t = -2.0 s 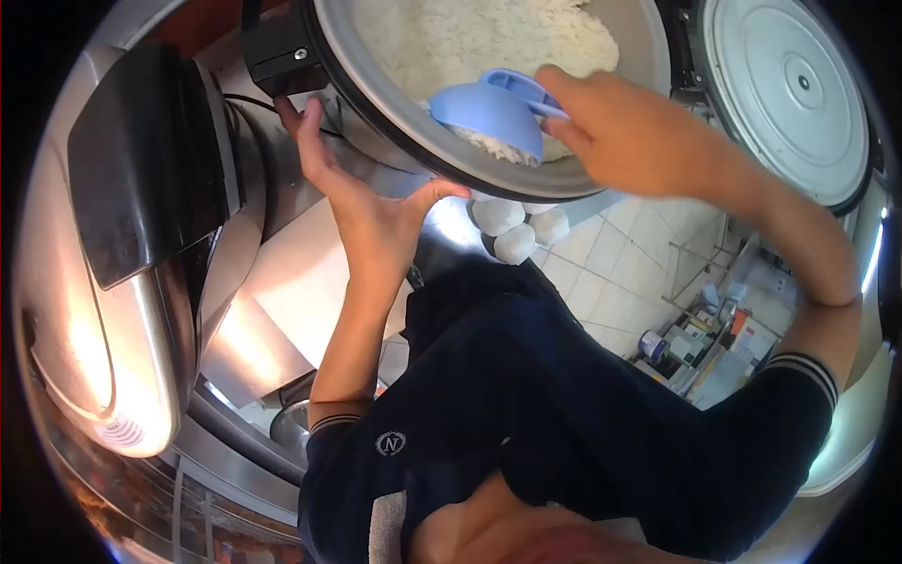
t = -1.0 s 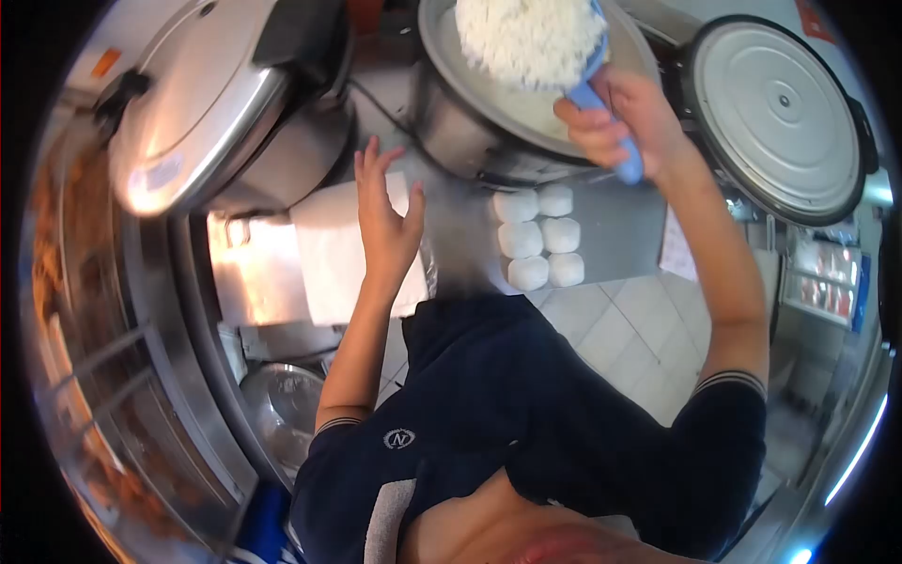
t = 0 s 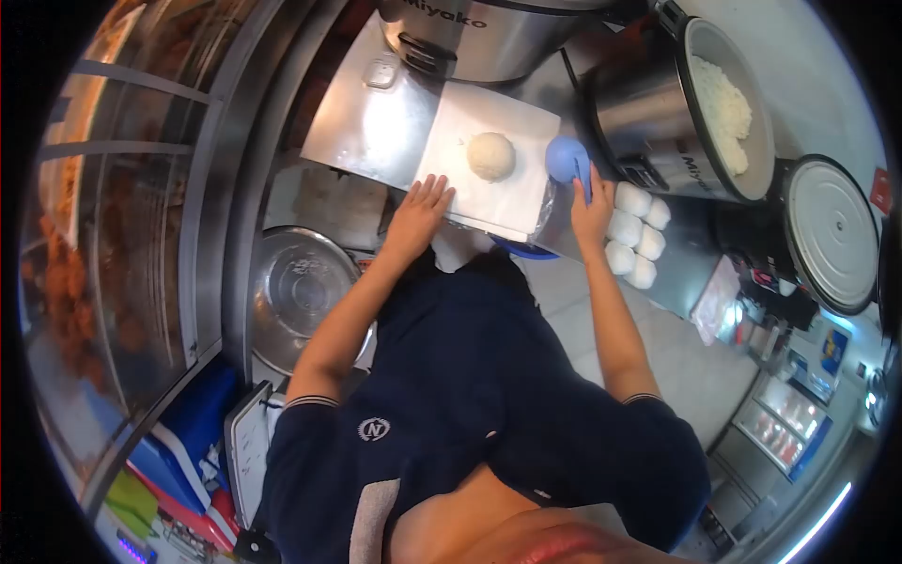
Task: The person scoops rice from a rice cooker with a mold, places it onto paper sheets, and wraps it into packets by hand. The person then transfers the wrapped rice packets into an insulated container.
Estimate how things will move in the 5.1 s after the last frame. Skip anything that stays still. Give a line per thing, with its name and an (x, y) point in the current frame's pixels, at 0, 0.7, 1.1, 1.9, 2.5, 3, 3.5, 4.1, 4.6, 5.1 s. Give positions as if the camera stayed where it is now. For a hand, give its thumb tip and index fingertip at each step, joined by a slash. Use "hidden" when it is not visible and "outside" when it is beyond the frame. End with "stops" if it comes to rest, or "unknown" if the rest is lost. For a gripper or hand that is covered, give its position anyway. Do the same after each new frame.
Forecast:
blue plastic rice mold scoop: (569, 162) (586, 182) (586, 182) (586, 182) (586, 182) (586, 182) (586, 182) (586, 182) (595, 202) (711, 238)
rice portion with white paper wrapper: (490, 157) (492, 156) (494, 156) (491, 156) (497, 160) (493, 156) (495, 153) (677, 259) (677, 232) (677, 232)
left hand: (442, 218)/(449, 190) (452, 209)/(457, 189) (468, 188)/(465, 174) (449, 163)/(435, 168) (494, 141)/(496, 137) (462, 166)/(467, 158) (471, 152)/(473, 143) (595, 220)/(579, 205) (606, 236)/(593, 233) (686, 277)/(693, 261)
right hand: (577, 181)/(591, 163) (494, 204)/(498, 201) (504, 193)/(506, 192) (472, 190)/(489, 156) (470, 187)/(477, 153) (515, 190)/(516, 170) (513, 162)/(517, 162) (670, 264)/(689, 248) (680, 241)/(690, 231) (709, 279)/(720, 250)

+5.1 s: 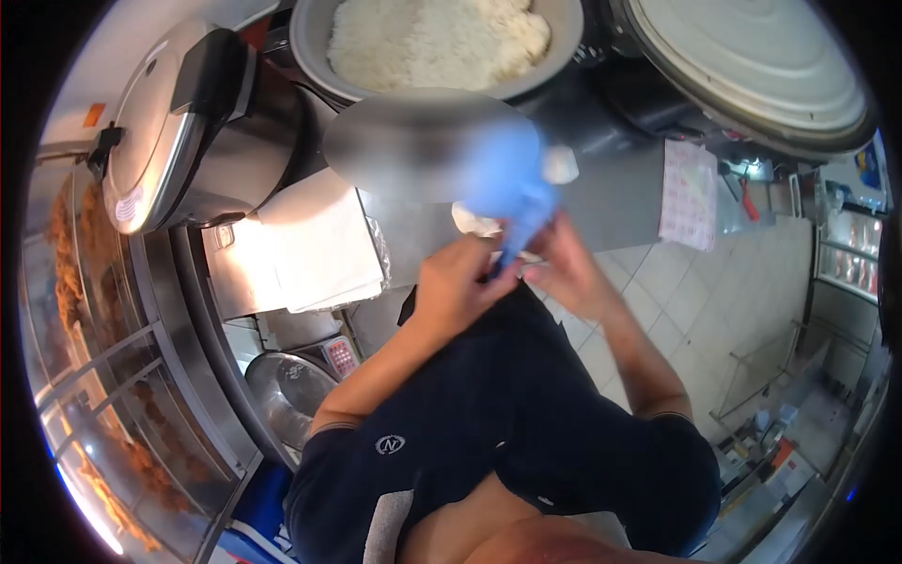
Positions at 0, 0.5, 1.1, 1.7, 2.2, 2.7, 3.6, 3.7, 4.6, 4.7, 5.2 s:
blue plastic rice mold scoop: (513, 186) outside (465, 54) (413, 67) outside (305, 227) (387, 192) stops
left hand: (500, 265)/(491, 242) (325, 129)/(268, 88) (343, 108)/(267, 46) (351, 115)/(271, 48) (338, 114)/(261, 82) (289, 356)/(291, 348) (315, 308)/(306, 286) (309, 306)/(306, 285) (313, 312)/(307, 300) (314, 308)/(306, 293) (279, 261)/(282, 259)
right hand: (536, 247)/(535, 195) outside (476, 54)/(496, 51) (411, 66)/(437, 72) outside/(395, 13) (315, 233)/(316, 240) (234, 261)/(222, 243) (229, 252)/(221, 234) (336, 282)/(337, 271) (333, 276)/(336, 271) (332, 262)/(325, 254)

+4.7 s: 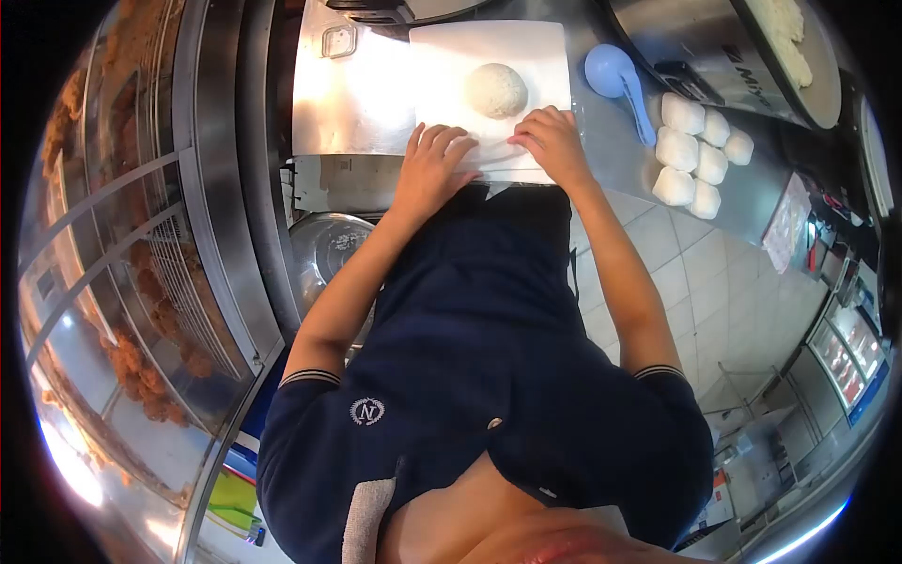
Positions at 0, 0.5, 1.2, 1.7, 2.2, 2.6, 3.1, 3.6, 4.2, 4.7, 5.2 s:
blue plastic rice mold scoop: (615, 79) (615, 79) (615, 79) (615, 79) (615, 79) (615, 79) (615, 79) (615, 79) hidden outside (745, 38)
rice portion with white paper wrapper: (496, 92) (495, 93) (489, 93) (498, 95) (492, 91) (495, 90) (686, 189) (732, 180) stops
left hand: (474, 170)/(474, 147) (448, 93)/(445, 93) (431, 49)/(425, 50) (476, 103)/(484, 92) (455, 114)/(455, 99) (466, 99)/(467, 101) (627, 160)/(620, 132) (644, 126)/(637, 137) (738, 91)/(754, 77) unknown
right hand: (515, 139)/(519, 135) (555, 125)/(554, 112) (488, 137)/(474, 96) (497, 136)/(487, 103) (541, 100)/(530, 76) (525, 98)/(524, 91) (680, 203)/(706, 178) (740, 191)/(764, 175) unknown

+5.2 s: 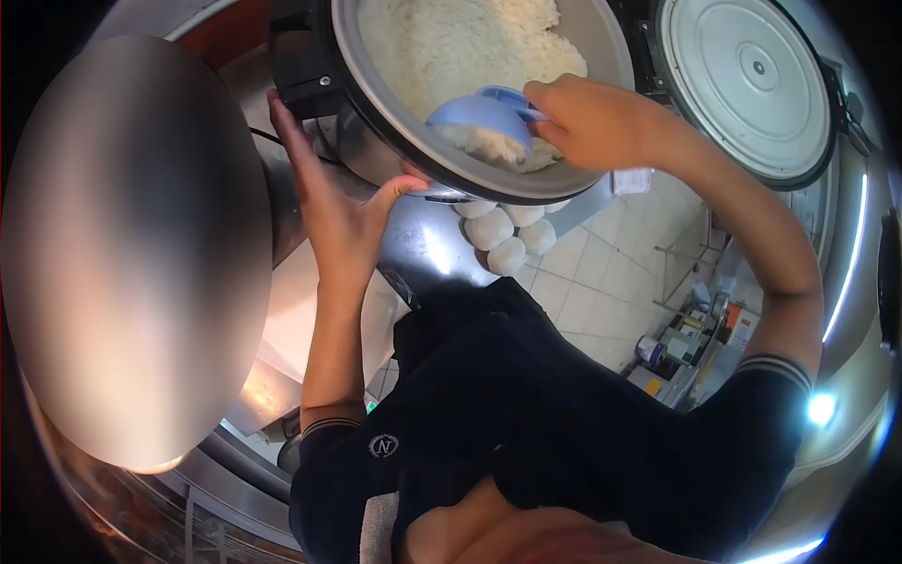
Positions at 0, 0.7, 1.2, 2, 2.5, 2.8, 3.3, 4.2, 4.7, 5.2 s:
blue plastic rice mold scoop: (490, 120) (527, 44) (629, 47) (365, 287) (419, 241) stops
rice portion with white paper wrapper: hidden hidden hidden (339, 339) (339, 358) (338, 343) (341, 349) (334, 359) (331, 352) (336, 344)
left hand: (430, 180)/(276, 100) (360, 253)/(314, 223) (372, 381)/(354, 357) (361, 390)/(357, 389) (341, 401)/(332, 404) (377, 398)/(355, 390) (330, 385)/(322, 380) (300, 371)/(310, 367) (306, 388)/(305, 376) (311, 345)/(301, 332)
right hand: (536, 129)/(539, 117) (553, 93)/(540, 95) (647, 109)/(576, 85) (403, 315)/(388, 298) (391, 370)/(378, 360) (382, 351)/(377, 344) (370, 338)/(355, 321) (370, 369)/(352, 364) (355, 374)/(331, 364) (351, 374)/(329, 367)

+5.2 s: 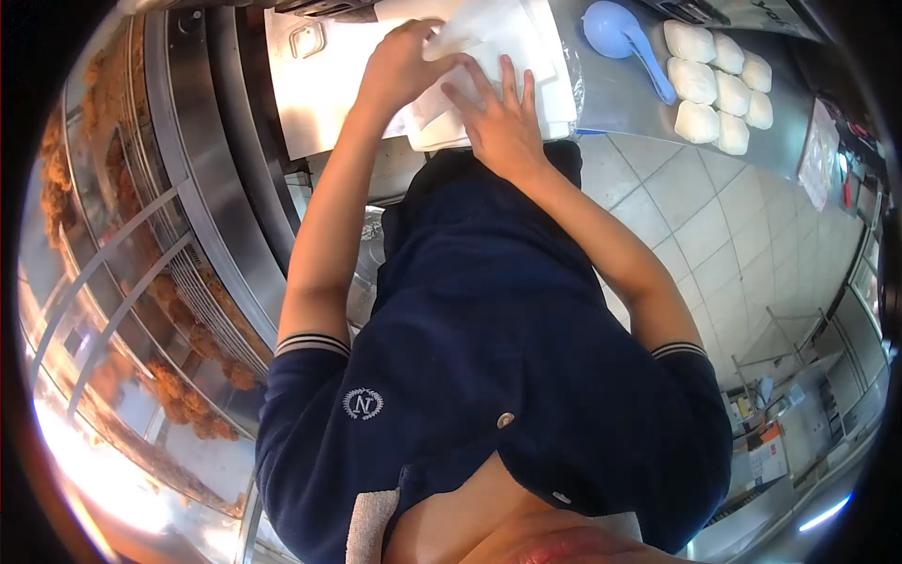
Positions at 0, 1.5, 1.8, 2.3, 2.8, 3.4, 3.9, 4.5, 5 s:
rice portion with white paper wrapper: (472, 68) (471, 64) (544, 46) (767, 165) (757, 145) stops
left hand: (443, 45)/(441, 28) (440, 82)/(438, 79) (544, 79)/(531, 76) (663, 83)/(640, 56) (656, 51)/(649, 72) unknown
right hand: (465, 117)/(446, 89) (506, 65)/(503, 57) (566, 37)/(543, 39) (759, 184)/(775, 145) (770, 148)/(795, 130) unknown

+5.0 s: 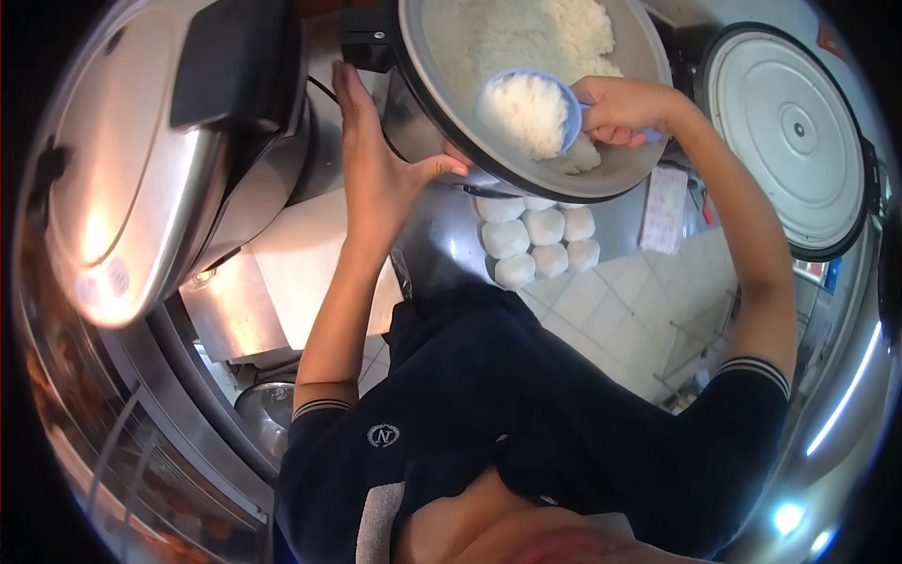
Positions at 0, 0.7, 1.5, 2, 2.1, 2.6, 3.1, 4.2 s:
blue plastic rice mold scoop: (543, 113) (342, 274) (414, 225) stops
rice portion with white paper wrapper: hidden (330, 302) (310, 291) (310, 291) (310, 291) (318, 286) (333, 301) (327, 296)
left hand: (463, 165)/(346, 65) (382, 386)/(382, 375) (305, 363)/(292, 344) (296, 365)/(292, 351) (288, 368)/(288, 357) (308, 341)/(311, 334) (339, 355)/(328, 328) (277, 265)/(271, 267)
right hand: (580, 129)/(577, 131) (377, 294)/(349, 271) (282, 309)/(263, 290) (209, 325)/(204, 300) (245, 352)/(244, 344) (345, 312)/(352, 300) (361, 307)/(366, 302) (335, 326)/(313, 307)

